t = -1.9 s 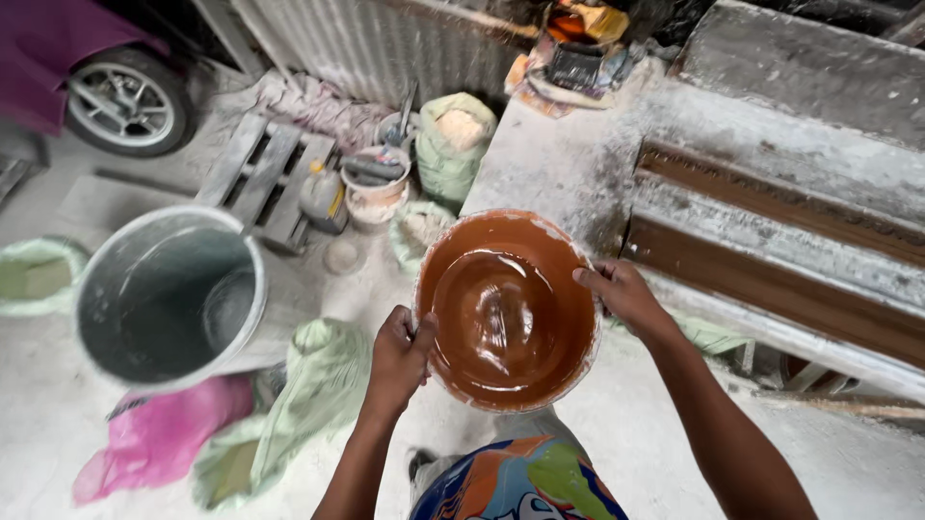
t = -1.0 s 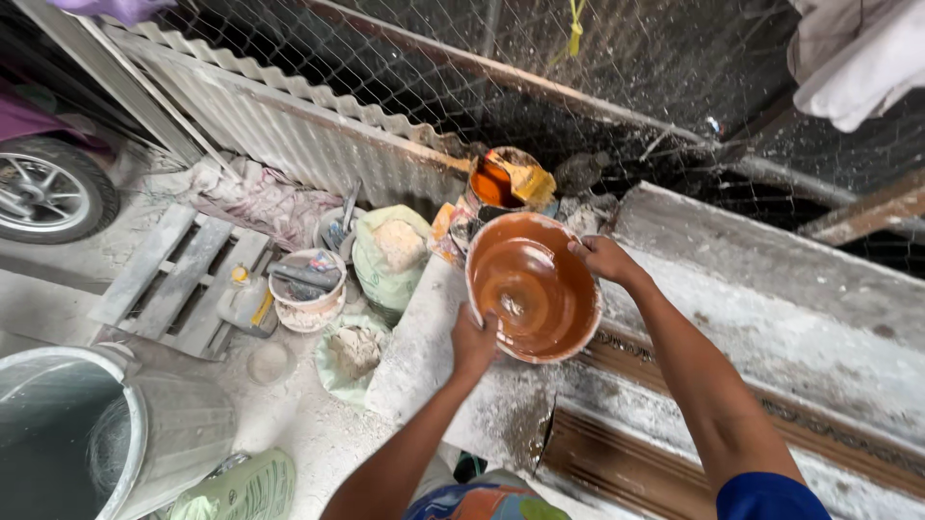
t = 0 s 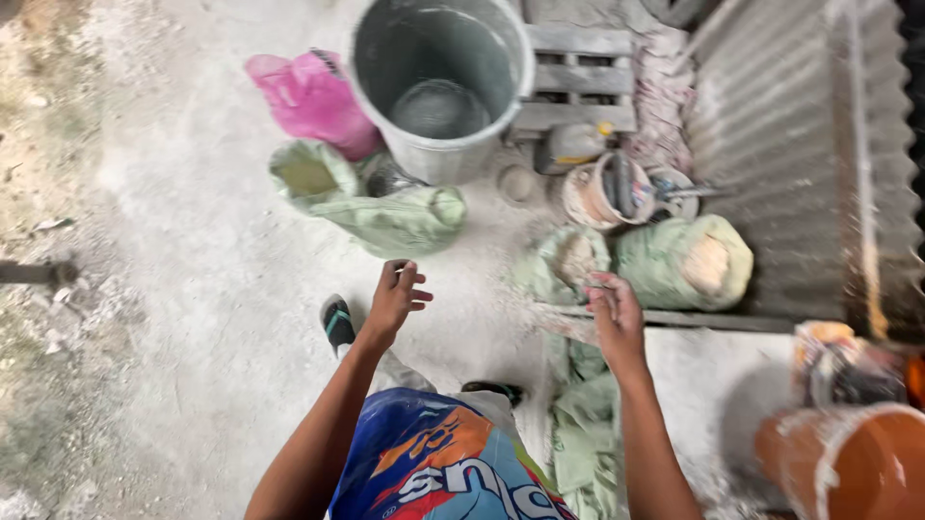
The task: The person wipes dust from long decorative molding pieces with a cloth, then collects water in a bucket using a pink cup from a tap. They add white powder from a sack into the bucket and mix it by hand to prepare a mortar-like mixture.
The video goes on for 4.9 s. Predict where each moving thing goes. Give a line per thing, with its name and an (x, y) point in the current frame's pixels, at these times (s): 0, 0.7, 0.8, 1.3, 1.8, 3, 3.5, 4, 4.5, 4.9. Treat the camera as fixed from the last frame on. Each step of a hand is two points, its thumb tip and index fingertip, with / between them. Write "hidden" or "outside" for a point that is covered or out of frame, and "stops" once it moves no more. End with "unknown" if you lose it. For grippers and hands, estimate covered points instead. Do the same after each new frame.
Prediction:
light green sack of white powder: (311, 179) (311, 179) (314, 181) (310, 204) (256, 250) (740, 438) (727, 438) (733, 466) (655, 425) (654, 412)
left hand: (412, 265)/(412, 266) (276, 163)/(264, 161) (286, 153)/(266, 143) (267, 174)/(261, 179) (157, 224)/(167, 215) (836, 346)/(848, 343) (815, 366)/(810, 358) (871, 376)/(860, 397) (757, 367)/(753, 387) (782, 324)/(766, 322)
right hand: (597, 296)/(598, 279) (304, 188)/(319, 193) (316, 175)/(342, 188) (335, 179)/(356, 188) (328, 235)/(359, 233) outside outside outside (692, 513)/(694, 514) outside

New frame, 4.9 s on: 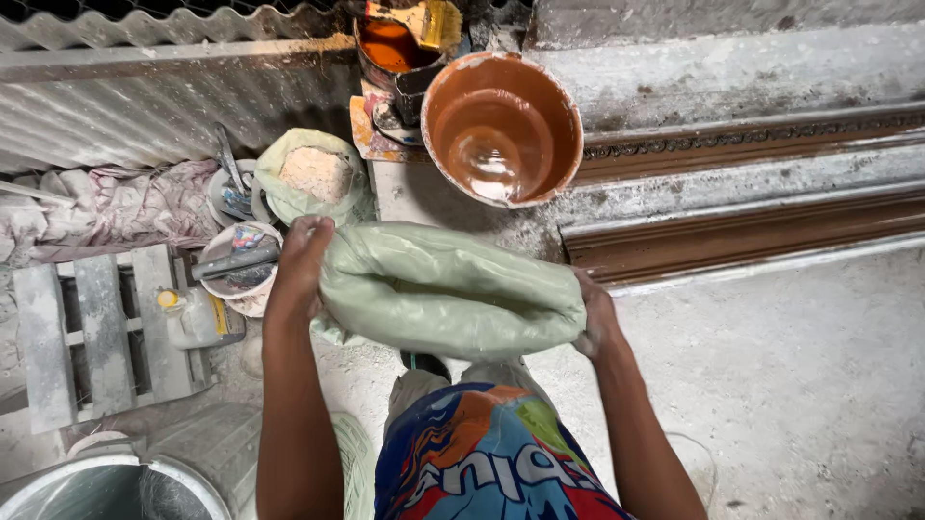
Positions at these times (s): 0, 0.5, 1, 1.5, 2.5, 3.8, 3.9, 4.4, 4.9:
light green sack of white powder: (452, 290) (449, 319) (464, 288) (463, 294) (472, 266) (457, 276) stops
left hand: (328, 221)/(330, 223) (398, 239)/(390, 262) (372, 199)/(390, 226) (404, 276)/(351, 253) (415, 229)/(402, 200) (388, 242)/(382, 222) (384, 241)/(379, 221) stops
right hand: (580, 278)/(556, 272) (471, 264)/(477, 282) (578, 222)/(563, 234) (475, 310)/(461, 299) (446, 291)/(428, 296) (432, 241)/(419, 248) (436, 237)/(425, 244) (487, 112)/(473, 113) (489, 109)/(494, 97)

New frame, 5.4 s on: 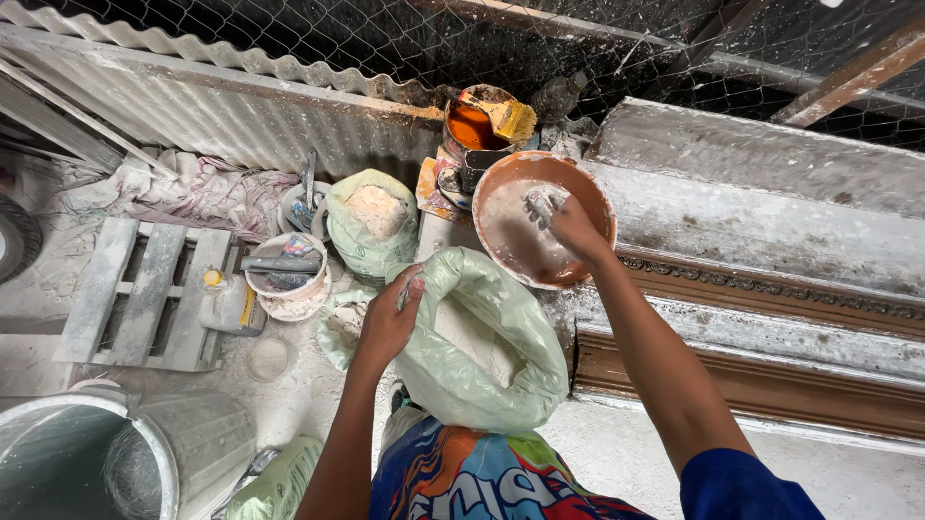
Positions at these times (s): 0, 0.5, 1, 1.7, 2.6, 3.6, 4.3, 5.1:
light green sack of white powder: (476, 339) (477, 341) (470, 357) (478, 327) (480, 326) (464, 327) (447, 327) (437, 319)
left hand: (421, 282)/(420, 265) (419, 285)/(418, 267) (421, 297)/(413, 277) (399, 310)/(394, 294) (428, 322)/(413, 295) (401, 292)/(394, 281) (381, 288)/(373, 283) (368, 274)/(354, 268)
right hand: (535, 211)/(523, 207) (521, 224)/(533, 238) (390, 251)/(371, 226) (512, 299)/(512, 289) (458, 299)/(467, 305) (483, 296)/(456, 293) (516, 190)/(509, 189) (493, 405)/(466, 353)

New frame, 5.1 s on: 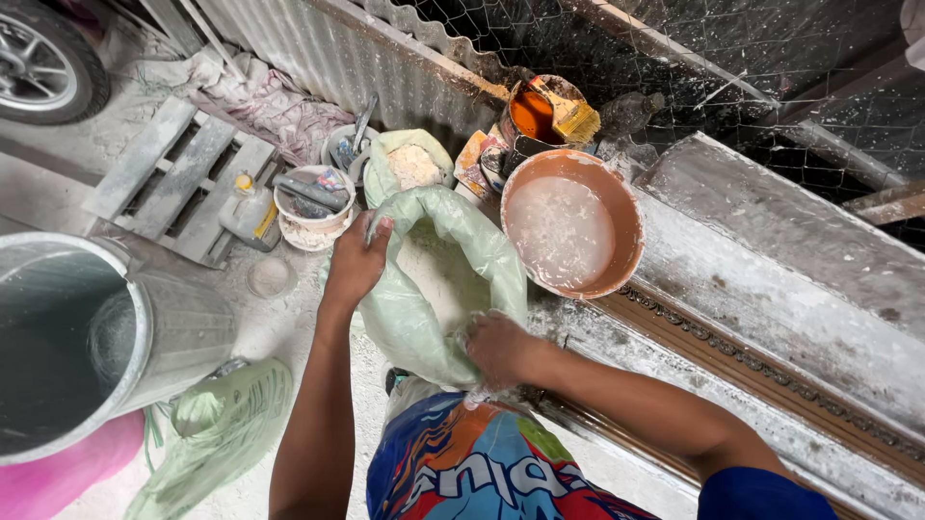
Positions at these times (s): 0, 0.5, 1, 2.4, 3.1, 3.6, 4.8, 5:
light green sack of white powder: (441, 287) (426, 273) (400, 235) (485, 152) (546, 167) (530, 167) (613, 175) (613, 173)
left hand: (390, 219)/(379, 211) (343, 220)/(348, 204) (302, 347)/(300, 317) (378, 19)/(367, 9) (577, 60)/(557, 7) (414, 148)/(443, 142) (558, 107)/(543, 74) (560, 109)/(543, 81)
right hand: (466, 389)/(457, 331) (442, 338)/(450, 321) (394, 203)/(398, 191) (566, 82)/(610, 75) (557, 95)/(572, 49) (601, 105)/(606, 70) (733, 117)/(729, 108) (729, 118)/(727, 105)

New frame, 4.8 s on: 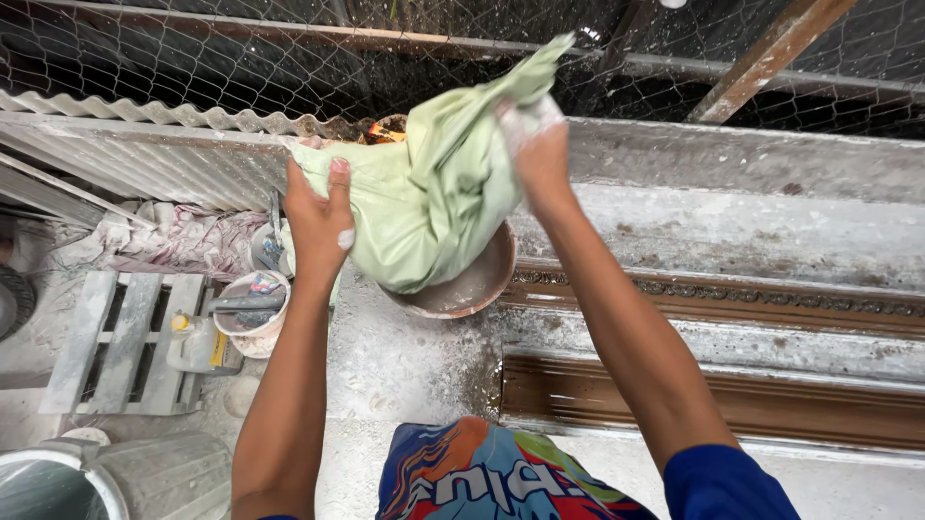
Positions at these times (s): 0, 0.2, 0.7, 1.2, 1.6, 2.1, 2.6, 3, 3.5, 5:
light green sack of white powder: (426, 195) (428, 193) (431, 199) (448, 189) (460, 188) (458, 181) (460, 180) (459, 175) (455, 153) (480, 135)
left hand: (340, 163)/(316, 140) (341, 165)/(319, 146) (341, 174)/(322, 157) (360, 166)/(339, 140) (365, 160)/(346, 135) (363, 149)/(344, 123) (354, 138)/(334, 106) (338, 135)/(312, 101) (326, 118)/(314, 96) (312, 101)/(312, 91)
right hand: (498, 103)/(497, 96) (500, 104)/(499, 92) (508, 92)/(501, 87) (542, 80)/(530, 73) (554, 77)/(538, 75) (565, 72)/(547, 75) (577, 72)/(551, 75) (582, 73)/(550, 75) (597, 72)/(561, 67) (599, 67)/(572, 57)

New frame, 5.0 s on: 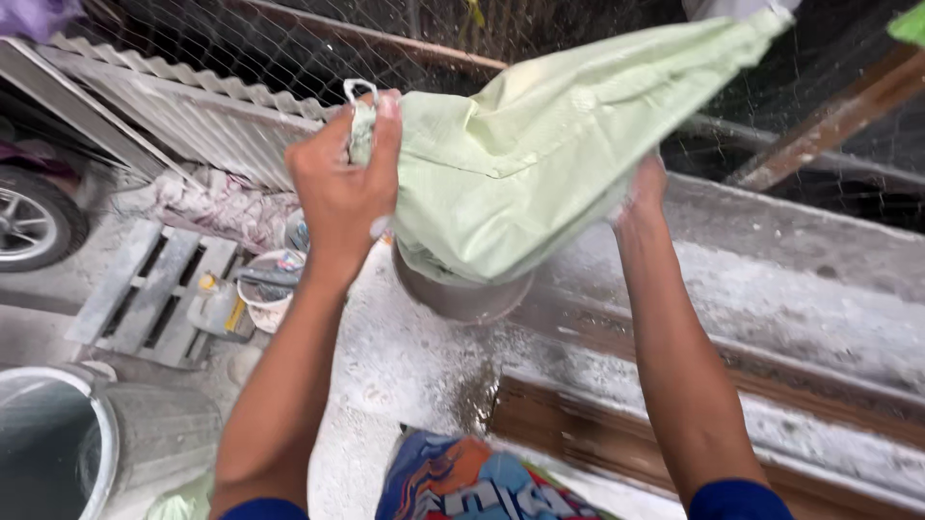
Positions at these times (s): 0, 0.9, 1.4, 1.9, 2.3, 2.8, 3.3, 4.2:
light green sack of white powder: (520, 160) (510, 143) (504, 153) (498, 150) (476, 151) (466, 166) (270, 213) (324, 497)
left hand: (379, 104)/(380, 96) (335, 107)/(340, 87) (329, 122)/(330, 97) (302, 132)/(304, 122) (267, 150)/(280, 159) (263, 177)/(273, 176) (234, 292)/(246, 281) outside
right hand: (645, 118)/(622, 106) (644, 119)/(623, 102) (652, 111)/(627, 89) (652, 117)/(628, 100) (642, 111)/(616, 96) (619, 115)/(607, 100) (372, 168)/(355, 129) (314, 508)/(320, 465)

